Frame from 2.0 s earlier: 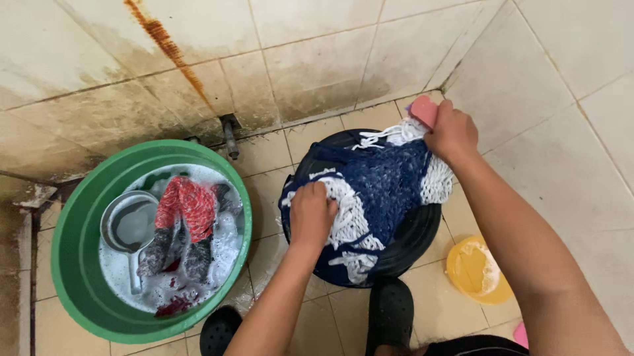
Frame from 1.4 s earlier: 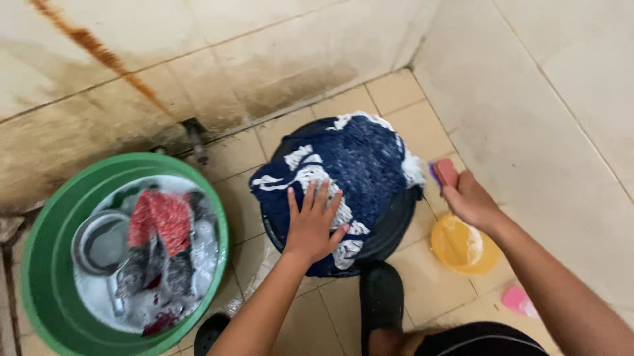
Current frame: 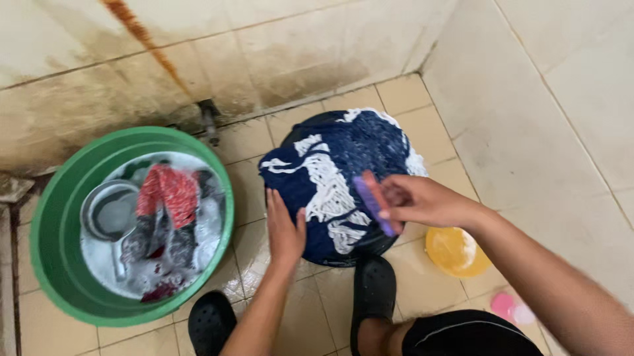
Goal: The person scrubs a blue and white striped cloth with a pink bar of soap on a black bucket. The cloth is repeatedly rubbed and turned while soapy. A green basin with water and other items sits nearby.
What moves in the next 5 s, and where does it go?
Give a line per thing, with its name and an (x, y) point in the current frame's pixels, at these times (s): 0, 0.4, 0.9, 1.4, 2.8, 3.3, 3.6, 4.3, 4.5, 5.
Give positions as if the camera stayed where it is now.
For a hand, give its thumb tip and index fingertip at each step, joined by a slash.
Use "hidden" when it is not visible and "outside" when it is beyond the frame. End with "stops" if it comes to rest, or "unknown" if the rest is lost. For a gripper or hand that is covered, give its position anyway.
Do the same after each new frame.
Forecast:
blue and white knitted cloth: (339, 183) (350, 187) (355, 182) (351, 182) (352, 184) (350, 185) (351, 183) (352, 184) (355, 179) (357, 179)
pink soap-shaped scrub brush: (376, 203) (300, 176) (285, 165) (284, 146) (297, 133) (312, 124) (286, 165) (323, 124) (294, 181) (297, 191)
left hand: (302, 210)/(275, 190) (309, 215)/(281, 195) (310, 211)/(289, 189) (310, 212)/(292, 189) (308, 213)/(292, 191) (309, 213)/(292, 189) (309, 213)/(293, 191) (309, 213)/(292, 190) (308, 213)/(291, 192) (309, 214)/(282, 198)
right hand: (385, 216)/(382, 203) (307, 198)/(304, 159) (302, 187)/(285, 154) (300, 164)/(284, 147) (303, 143)/(307, 135) (324, 141)/(312, 122) (302, 180)/(285, 168) (329, 144)/(316, 125) (315, 197)/(296, 172) (319, 207)/(294, 182)

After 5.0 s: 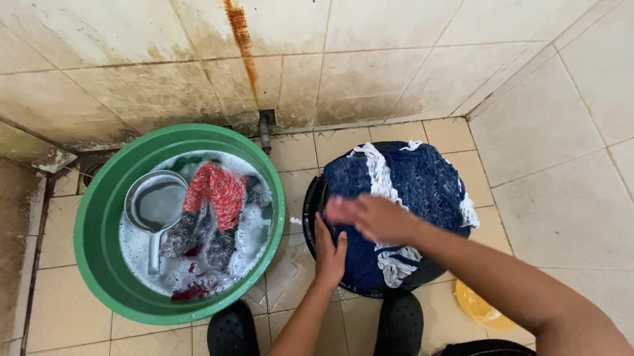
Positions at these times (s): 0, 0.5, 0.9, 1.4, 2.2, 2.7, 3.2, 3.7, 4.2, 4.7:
pink soap-shaped scrub brush: (339, 210) (339, 204) (369, 160) (381, 156) (370, 195) (361, 219) (353, 245) (353, 278) (359, 292) (355, 286)
left hand: (343, 234)/(318, 214) (342, 234)/(319, 215) (342, 234)/(318, 215) (342, 231)/(320, 215) (339, 197)/(324, 192) (340, 197)/(323, 186) (337, 197)/(320, 186) (342, 210)/(317, 185) (345, 221)/(316, 188) (345, 223)/(316, 190)
right hand: (358, 229)/(338, 200) (357, 226)/(343, 204) (375, 184)/(366, 153) (385, 179)/(384, 146) (382, 213)/(383, 202) (381, 227)/(372, 220) (371, 246)/(362, 239) (374, 276)/(356, 267) (373, 290)/(354, 281) (385, 294)/(377, 288)

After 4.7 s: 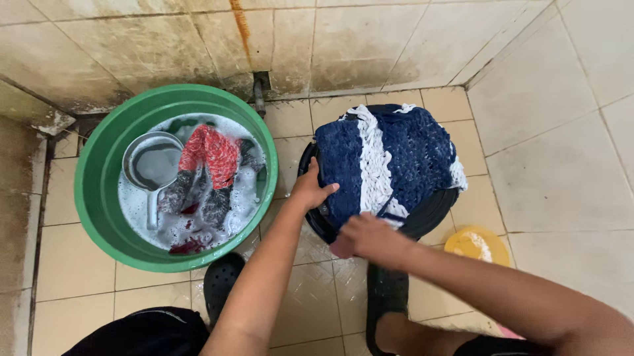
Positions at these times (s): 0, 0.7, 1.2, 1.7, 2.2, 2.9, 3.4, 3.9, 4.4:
blue and white knitted cloth: (384, 168) (384, 170) (384, 168) (383, 170) (382, 171) (377, 174) (369, 177) stops
pink soap-shaped scrub brush: (344, 245) (339, 208) (336, 227) (341, 229) (361, 239) (413, 191) (407, 179) (404, 157) (385, 162)
black plastic bucket: (377, 180) (377, 180) (377, 180) (377, 180) (377, 180) (376, 184) (368, 184) (365, 185) (362, 187)
left hand: (337, 188)/(309, 156) (336, 188)/(308, 157) (336, 188)/(308, 156) (336, 188)/(308, 155) (334, 185)/(310, 156) (324, 150)/(307, 145) (315, 174)/(291, 147) (322, 206)/(295, 198) (322, 193)/(319, 185)
right hand: (372, 252)/(365, 247) (361, 213)/(346, 201) (358, 231)/(340, 220) (360, 231)/(350, 221) (382, 239)/(360, 224) (413, 211)/(428, 198) (413, 197)/(420, 176) (416, 164)/(409, 143) (396, 182)/(403, 159)

